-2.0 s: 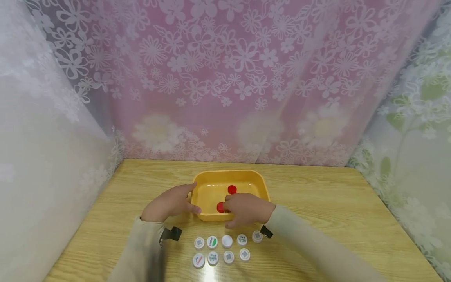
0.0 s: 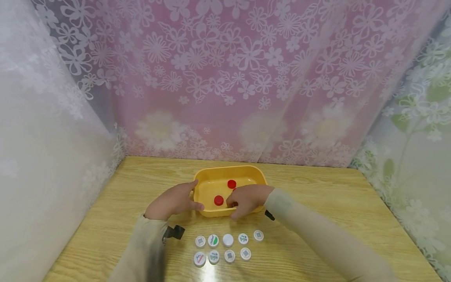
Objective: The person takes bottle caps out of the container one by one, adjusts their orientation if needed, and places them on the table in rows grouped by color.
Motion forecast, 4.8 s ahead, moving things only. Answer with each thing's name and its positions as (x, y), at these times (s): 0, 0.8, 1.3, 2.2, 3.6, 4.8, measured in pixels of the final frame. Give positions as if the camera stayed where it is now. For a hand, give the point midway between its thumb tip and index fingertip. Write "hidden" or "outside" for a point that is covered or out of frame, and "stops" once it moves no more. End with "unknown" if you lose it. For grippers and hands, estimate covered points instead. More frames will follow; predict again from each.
white bottle cap: hidden (240, 199) (253, 200) (257, 249) hidden (261, 249)
left hand: (206, 193) (206, 193) (206, 193) (205, 192) (206, 193) (209, 183)
right hand: (239, 214) (243, 202) (257, 203) (264, 246) (264, 248) (265, 192)

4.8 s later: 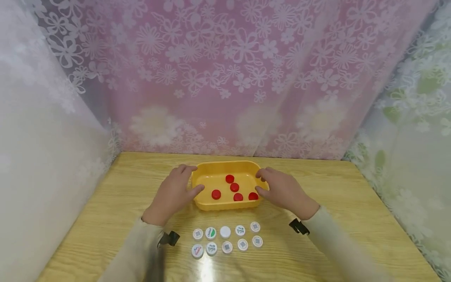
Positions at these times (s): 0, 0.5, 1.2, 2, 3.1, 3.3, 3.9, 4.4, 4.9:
red bottle cap: (253, 197) (251, 197) (249, 196) (246, 189) (205, 218) (199, 221) stops
left hand: (205, 177) (206, 189) stops
right hand: (261, 185) (257, 193) (254, 196) (250, 191) (209, 222) (204, 222) (203, 220) (212, 212) (249, 174)

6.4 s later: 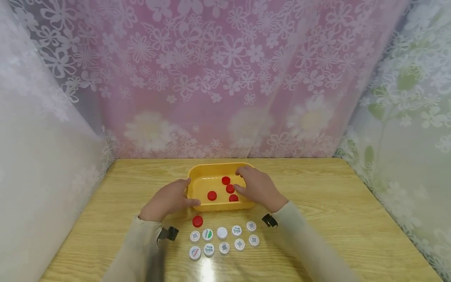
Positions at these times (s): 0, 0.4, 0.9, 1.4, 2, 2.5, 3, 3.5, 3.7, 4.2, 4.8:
red bottle cap: (230, 189) (230, 189) (228, 190) (227, 191) (215, 187) (210, 223) hidden hidden hidden (208, 220) (208, 220)
right hand: (240, 183) (236, 186) (235, 193) (233, 194) (219, 190) (216, 223) (212, 224) (211, 222) (210, 223) (219, 213) (248, 172)

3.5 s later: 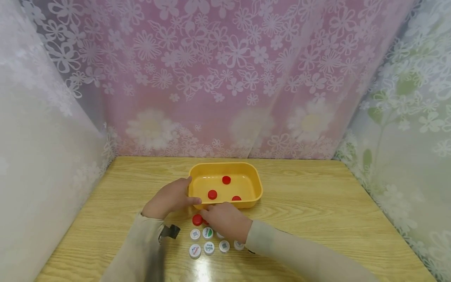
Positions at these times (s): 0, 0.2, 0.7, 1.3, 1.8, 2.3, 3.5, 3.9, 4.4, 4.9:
red bottle cap: (236, 198) (236, 198) (236, 198) (236, 198) (236, 198) (236, 198) (236, 196) (236, 196) (234, 190) (233, 184)
left hand: (202, 190) (202, 190) (202, 189) (201, 189) (201, 185) (203, 186) (195, 184) (196, 185) (199, 191) (203, 198)
right hand: (212, 221) (211, 221) (220, 212) (250, 172) (247, 176) (247, 182) (241, 196) (240, 196) (240, 195) (236, 195)

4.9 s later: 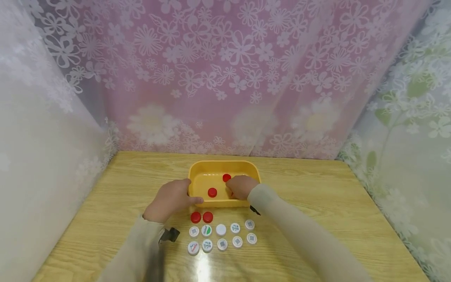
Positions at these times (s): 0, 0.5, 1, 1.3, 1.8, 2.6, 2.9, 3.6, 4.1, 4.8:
red bottle cap: (234, 184) (232, 178) (218, 199) (221, 205) (220, 214) stops
left hand: (203, 197) (203, 196) (203, 197) (203, 196) (204, 194) (204, 193) (202, 193) (203, 186) stops
right hand: (237, 194) (232, 187) (222, 201) (224, 209) (225, 217) (227, 219) (227, 218) (243, 196) (248, 194) (243, 185)

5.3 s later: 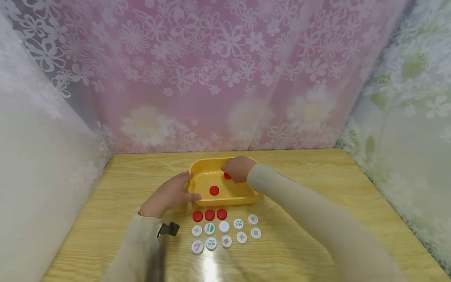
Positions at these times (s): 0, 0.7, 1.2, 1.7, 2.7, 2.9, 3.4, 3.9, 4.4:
red bottle cap: (228, 175) hidden hidden (216, 176) (231, 195) (234, 202) (234, 211) stops
right hand: (236, 176) (231, 176) (229, 176) (218, 178) (233, 197) (236, 205) (239, 212) stops

